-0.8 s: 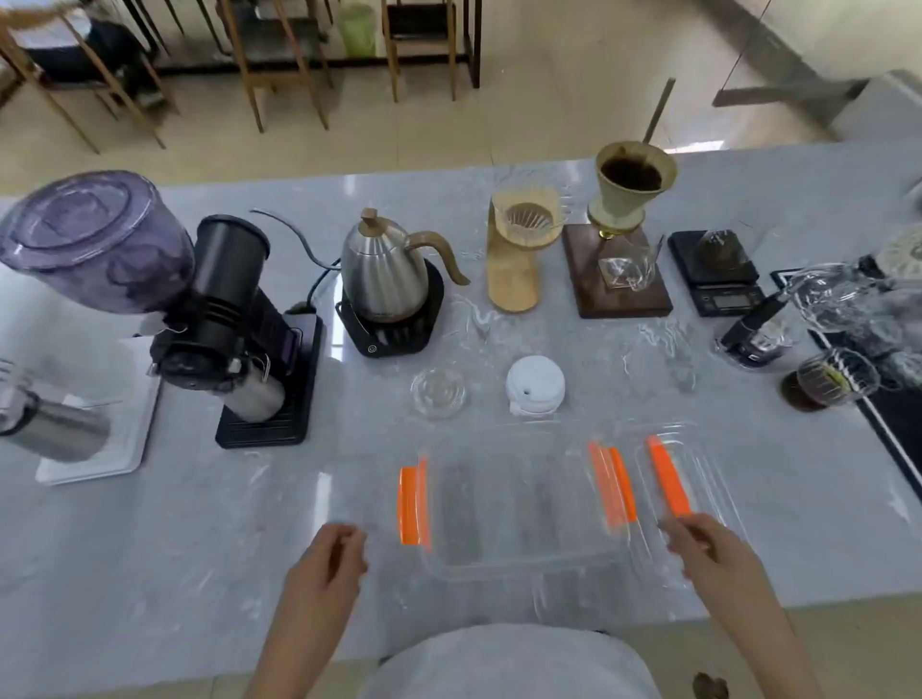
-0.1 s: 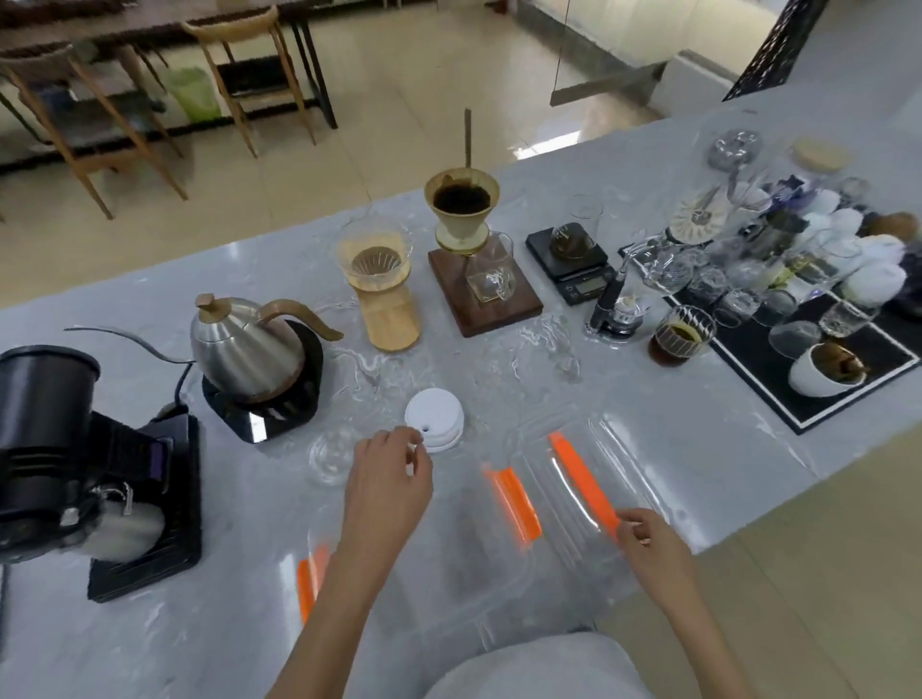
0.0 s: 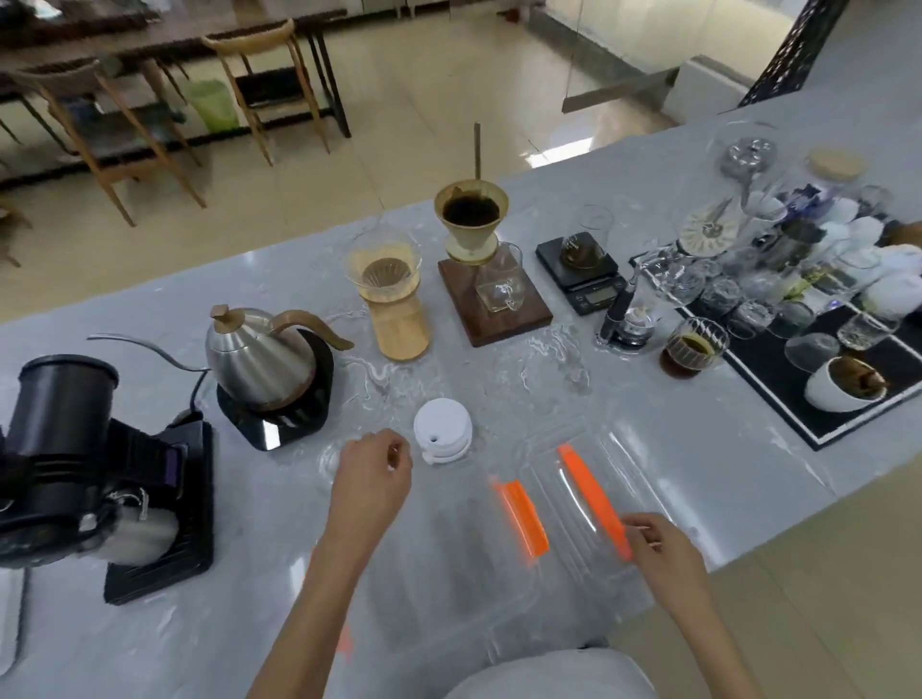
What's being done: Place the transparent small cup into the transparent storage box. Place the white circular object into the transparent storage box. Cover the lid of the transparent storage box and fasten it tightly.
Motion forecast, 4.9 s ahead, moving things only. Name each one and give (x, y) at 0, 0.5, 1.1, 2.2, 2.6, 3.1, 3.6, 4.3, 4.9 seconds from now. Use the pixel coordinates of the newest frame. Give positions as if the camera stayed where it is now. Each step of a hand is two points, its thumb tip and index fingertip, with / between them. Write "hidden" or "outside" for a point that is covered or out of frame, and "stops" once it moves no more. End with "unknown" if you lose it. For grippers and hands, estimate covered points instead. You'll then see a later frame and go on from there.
small transparent cup: (336, 464) (332, 464) (327, 464) hidden hidden hidden (406, 591) stops
white circular lid stack: (442, 431) (438, 433) (465, 405) (452, 563) (452, 562) (452, 564) (466, 560) stops
clear box lid with orange handle: (601, 502) (601, 502) (601, 502) (601, 502) (601, 502) (601, 502) (601, 502) (607, 510) (596, 404)
left hand: (398, 450)/(403, 459) (376, 492)/(354, 427) (344, 478)/(322, 459) (413, 588)/(398, 548) (412, 597)/(400, 549) (405, 594)/(393, 538) (436, 508)/(425, 513) (577, 460)/(558, 434) (531, 360)/(516, 355)
right hand: (630, 536)/(618, 528) (453, 453)/(417, 409) (449, 412)/(466, 381) (468, 589)/(434, 524) (453, 592)/(432, 528) (446, 592)/(433, 529) (463, 522)/(444, 496) (633, 585)/(678, 552) (657, 454)/(655, 442)

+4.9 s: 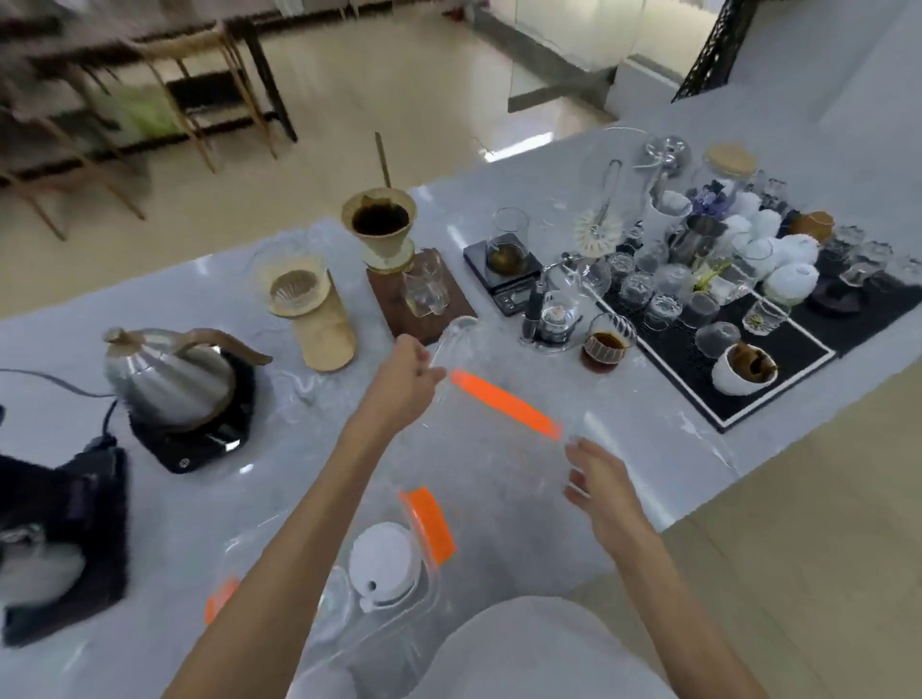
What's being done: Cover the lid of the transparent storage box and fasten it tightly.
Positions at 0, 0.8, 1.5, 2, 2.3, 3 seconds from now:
small transparent cup: (330, 602) (330, 602) (330, 602) (330, 602) (330, 602) (304, 470)
white circular lid stack: (386, 565) (386, 565) (386, 565) (386, 565) (386, 565) (360, 445)
clear box lid with orange handle: (504, 405) (324, 569) (331, 574) (323, 577) (314, 576) (303, 430)
clear storage box with orange latches: (334, 584) (334, 584) (334, 584) (334, 584) (334, 584) (324, 440)
left hand: (440, 365)/(425, 360) (226, 614)/(232, 600) (241, 619)/(262, 623) (231, 620)/(202, 586) (233, 623)/(192, 583) (280, 493)/(222, 443)
right hand: (565, 449)/(568, 437) (404, 525)/(409, 540) (406, 540)/(402, 524) (408, 535)/(414, 491) (404, 539)/(411, 491) (376, 464)/(390, 393)

